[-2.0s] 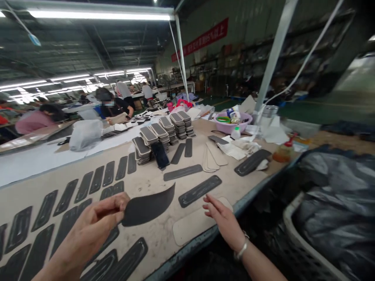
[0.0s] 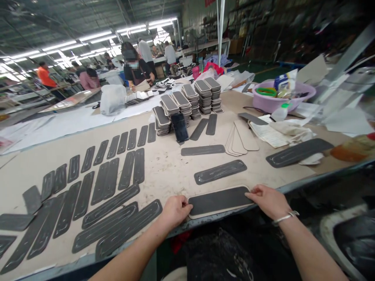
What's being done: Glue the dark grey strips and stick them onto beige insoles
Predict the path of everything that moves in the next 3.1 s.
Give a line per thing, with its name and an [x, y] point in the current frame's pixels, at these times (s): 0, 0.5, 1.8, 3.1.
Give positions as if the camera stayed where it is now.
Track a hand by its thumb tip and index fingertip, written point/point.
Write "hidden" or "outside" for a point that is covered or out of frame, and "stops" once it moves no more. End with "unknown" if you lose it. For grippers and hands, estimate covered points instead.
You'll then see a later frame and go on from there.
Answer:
left hand: [189, 206]/[187, 210] [189, 214]/[189, 209] [190, 221]/[195, 217] [189, 219]/[195, 219]
right hand: [247, 193]/[252, 196] [247, 194]/[252, 196] [248, 192]/[251, 195] [247, 188]/[250, 185]

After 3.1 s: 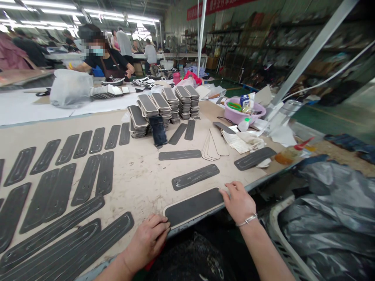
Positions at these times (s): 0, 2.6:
right hand: [220, 190]/[222, 187] [228, 136]/[231, 139]

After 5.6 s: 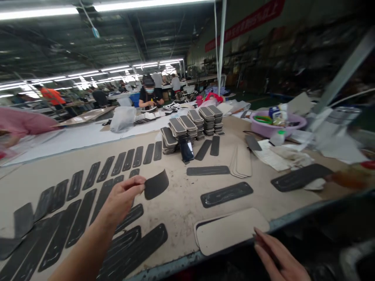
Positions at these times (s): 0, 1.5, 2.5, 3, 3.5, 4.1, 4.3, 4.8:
dark grey strip: [156, 185] [229, 229] stops
left hand: [145, 185]/[145, 185] [201, 232]/[197, 238] [200, 254]/[205, 245] [199, 249]/[206, 242] [198, 247]/[205, 240] [196, 241]/[202, 237] [197, 233]/[197, 225] [199, 229]/[201, 226]

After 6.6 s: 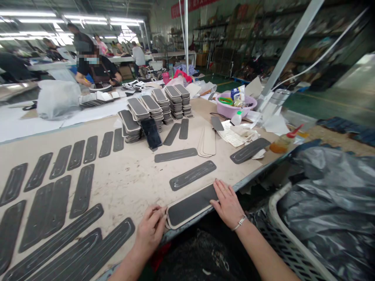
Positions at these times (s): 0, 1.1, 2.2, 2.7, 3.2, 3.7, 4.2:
left hand: [165, 218]/[168, 211] [180, 227]/[185, 221] stops
right hand: [211, 200]/[213, 183] [221, 199]/[219, 195] [212, 205]/[209, 204] [211, 205]/[207, 204] [202, 212]/[199, 213] [186, 230]/[183, 204] unknown

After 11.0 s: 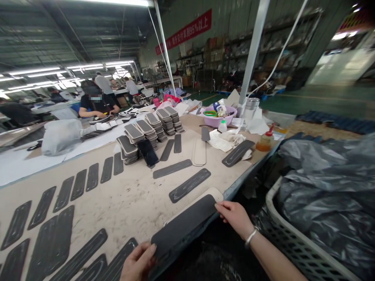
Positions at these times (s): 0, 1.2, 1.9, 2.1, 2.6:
dark grey strip: [183, 225] [194, 213] [190, 211] stops
left hand: [157, 242]/[154, 250] [170, 233]/[167, 237] [169, 244]/[174, 234] stops
right hand: [215, 205]/[215, 212] [219, 197]/[221, 201] [218, 195]/[220, 201] stops

